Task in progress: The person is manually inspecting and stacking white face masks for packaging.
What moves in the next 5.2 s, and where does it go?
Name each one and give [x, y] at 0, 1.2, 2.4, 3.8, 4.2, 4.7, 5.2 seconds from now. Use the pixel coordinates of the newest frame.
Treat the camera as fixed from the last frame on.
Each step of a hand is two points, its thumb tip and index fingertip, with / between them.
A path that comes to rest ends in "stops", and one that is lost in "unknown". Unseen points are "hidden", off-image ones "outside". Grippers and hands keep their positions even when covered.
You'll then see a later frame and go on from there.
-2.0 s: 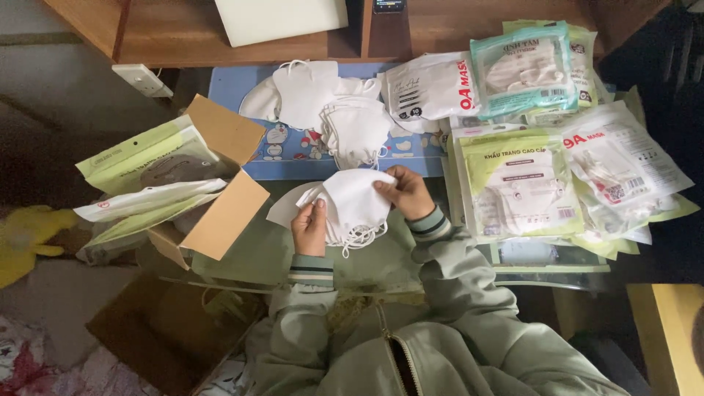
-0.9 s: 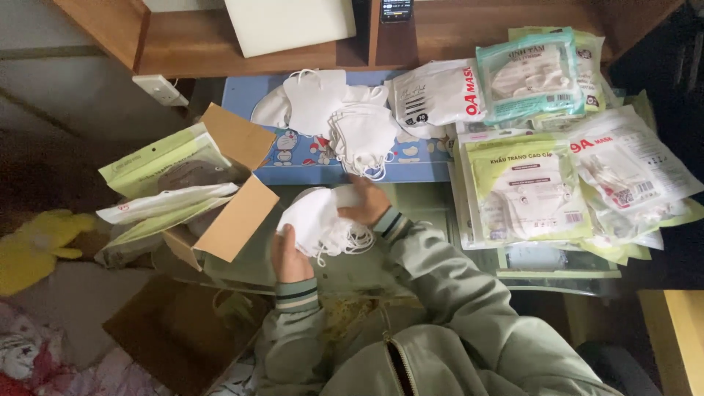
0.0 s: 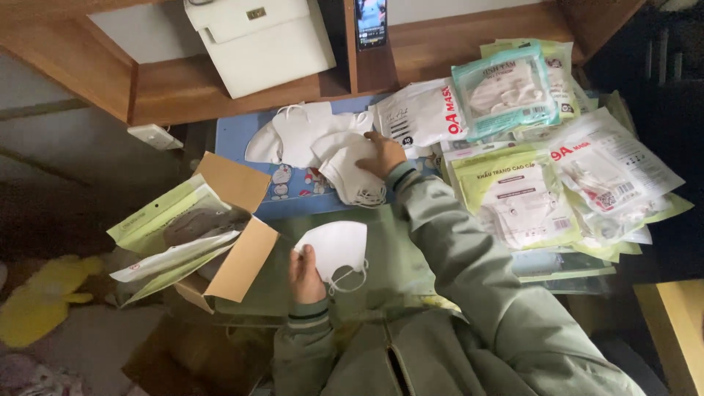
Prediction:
stack of white face masks: [333, 249] [352, 239] stops
bunch of white face masks: [354, 172] [323, 155] stops
white face mask: hidden [355, 164] [361, 194] hidden hidden hidden hidden
white face mask: hidden hidden hidden [351, 168] [355, 166] [356, 231] hidden
left hand: [310, 243]/[311, 241] [330, 238]/[336, 235] [328, 234]/[332, 232] [328, 229]/[332, 229] [329, 235]/[333, 233] [327, 234]/[332, 233] [328, 237]/[322, 228]
right hand: [357, 163]/[365, 134] [360, 218]/[361, 214] [373, 180]/[376, 175] [361, 174]/[366, 144] [373, 162]/[375, 157] [364, 212]/[365, 209] [359, 181]/[359, 171]

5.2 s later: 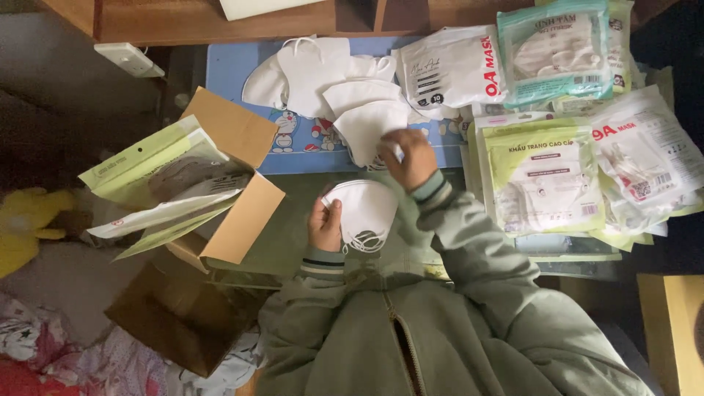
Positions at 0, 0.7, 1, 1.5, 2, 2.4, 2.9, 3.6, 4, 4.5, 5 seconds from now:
white face mask: [371, 129] [370, 156] [365, 199] hidden hidden hidden hidden hidden hidden hidden hidden
white face mask: hidden hidden [369, 127] [369, 127] [366, 129] [375, 171] [364, 202] hidden hidden hidden hidden
white face mask: hidden hidden hidden hidden hidden hidden [368, 126] [368, 126] [375, 133] [365, 198] hidden
left hand: [335, 206]/[328, 195] [335, 201]/[339, 191] [331, 201]/[335, 194] [335, 198]/[339, 193] [334, 197]/[339, 194] [332, 196]/[337, 192] [332, 194]/[338, 193] [336, 193]/[343, 193] [335, 195]/[342, 198] [329, 193]/[334, 191] [334, 199]/[337, 200]
right hand: [379, 148]/[380, 136] [386, 144]/[391, 139] [375, 184]/[379, 182] [375, 127]/[383, 103] [379, 125]/[381, 103] [391, 155]/[393, 150] [370, 186]/[369, 182] [378, 135]/[386, 106] [397, 123]/[400, 120] [378, 178]/[379, 172] [377, 131]/[382, 117]

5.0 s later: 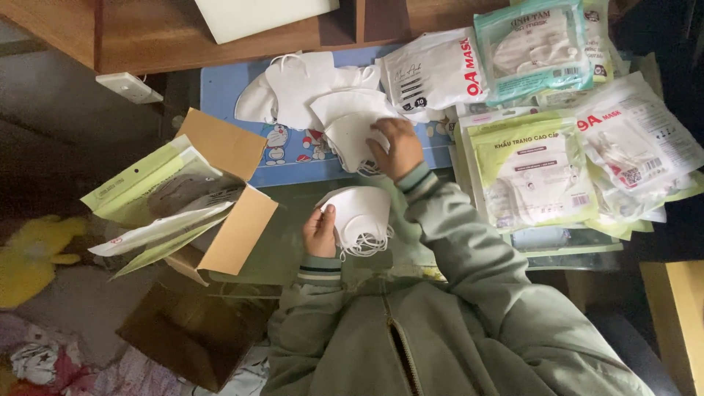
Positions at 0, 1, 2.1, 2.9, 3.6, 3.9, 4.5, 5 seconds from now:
white face mask: [354, 137] [354, 139] [358, 202] hidden hidden hidden hidden hidden
white face mask: hidden hidden [356, 133] [356, 133] [361, 140] [362, 181] hidden hidden
left hand: [331, 210]/[335, 211] [333, 206]/[336, 210] [327, 199]/[332, 199] [329, 201]/[333, 204] [329, 200]/[333, 204] [330, 197]/[334, 202] [325, 195]/[327, 196] [331, 202]/[334, 203]
right hand: [367, 141]/[372, 127] [368, 147]/[374, 117] [368, 185]/[373, 182] [366, 142]/[374, 105] [373, 141]/[382, 133] [372, 168]/[379, 168] [364, 192]/[371, 190] [366, 142]/[376, 107]

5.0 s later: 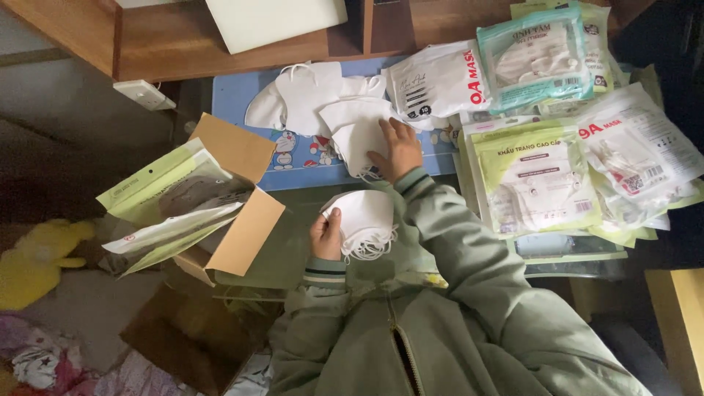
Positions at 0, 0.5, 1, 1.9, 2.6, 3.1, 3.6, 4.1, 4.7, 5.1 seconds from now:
stack of white face masks: [362, 219] [361, 217] [361, 221] [362, 215] [364, 214] [362, 214] [362, 214] [367, 220] [367, 217] [370, 178]
white face mask: [359, 144] [357, 149] [368, 177] hidden hidden hidden hidden hidden hidden hidden
white face mask: hidden hidden [353, 119] [353, 119] [351, 121] [368, 145] [371, 211] hidden hidden hidden
left hand: [336, 213]/[339, 213] [336, 210]/[339, 211] [334, 210]/[337, 211] [338, 210]/[339, 211] [340, 209]/[342, 209] [340, 210]/[340, 210] [338, 214]/[324, 199] [340, 219]/[338, 222] [351, 213]/[340, 204] [354, 175]/[343, 164]
right hand: [372, 154]/[381, 121] [373, 144]/[378, 133] [384, 156]/[388, 152] [360, 130]/[366, 99] [358, 136]/[367, 93] [373, 133]/[378, 123] [374, 192]/[377, 192] [376, 197]/[381, 200] [388, 188]/[387, 191] [426, 167]/[412, 174]

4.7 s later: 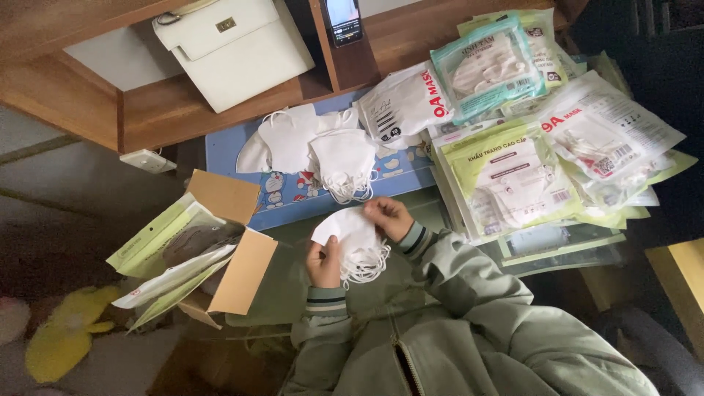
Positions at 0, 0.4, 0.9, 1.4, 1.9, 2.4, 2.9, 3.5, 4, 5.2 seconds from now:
stack of white face masks: [352, 239] [347, 202] [322, 217] [326, 246] stops
white face mask: hidden hidden hidden [336, 197] [335, 196] [333, 240] [332, 245] hidden hidden hidden
white face mask: hidden hidden hidden hidden hidden hidden hidden [336, 202] [335, 205] [331, 242]
left hand: [336, 237]/[326, 230] [331, 202]/[321, 194] [312, 226]/[303, 218] [304, 250]/[302, 244] [307, 247]/[309, 246] [304, 244]/[308, 239] [307, 247]/[315, 242] [299, 247]/[309, 245] stops
right hand: [366, 209]/[366, 212] [398, 184]/[388, 193] [393, 190]/[389, 197] [346, 201]/[346, 164] [346, 180]/[343, 175] [345, 221]/[346, 218] [340, 229]/[342, 224] [348, 203]/[346, 170] [350, 199]/[350, 185] [338, 222]/[340, 217]

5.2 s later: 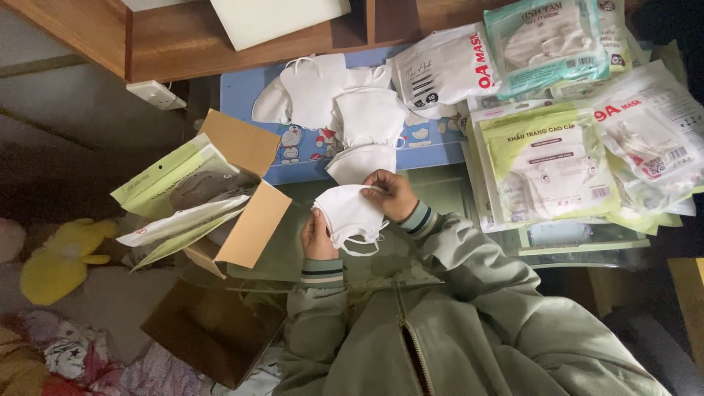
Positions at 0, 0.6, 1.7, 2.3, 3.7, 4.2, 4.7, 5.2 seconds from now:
white face mask: hidden hidden [356, 165] [371, 153] hidden hidden hidden hidden
white face mask: hidden hidden hidden hidden [357, 166] [373, 161] [351, 209] [351, 211]
left hand: [320, 209]/[326, 204] [321, 213]/[325, 207] [334, 209]/[333, 204] [330, 210]/[329, 203] [336, 214]/[336, 206] [333, 213]/[333, 205] [322, 215]/[330, 209] [317, 209]/[331, 204]
right hand: [361, 189]/[363, 185] [380, 175]/[383, 172] [373, 173]/[375, 150] [386, 147]/[391, 142] [378, 170]/[381, 142] [395, 143]/[400, 137] [362, 188]/[363, 181] [364, 196]/[364, 194]

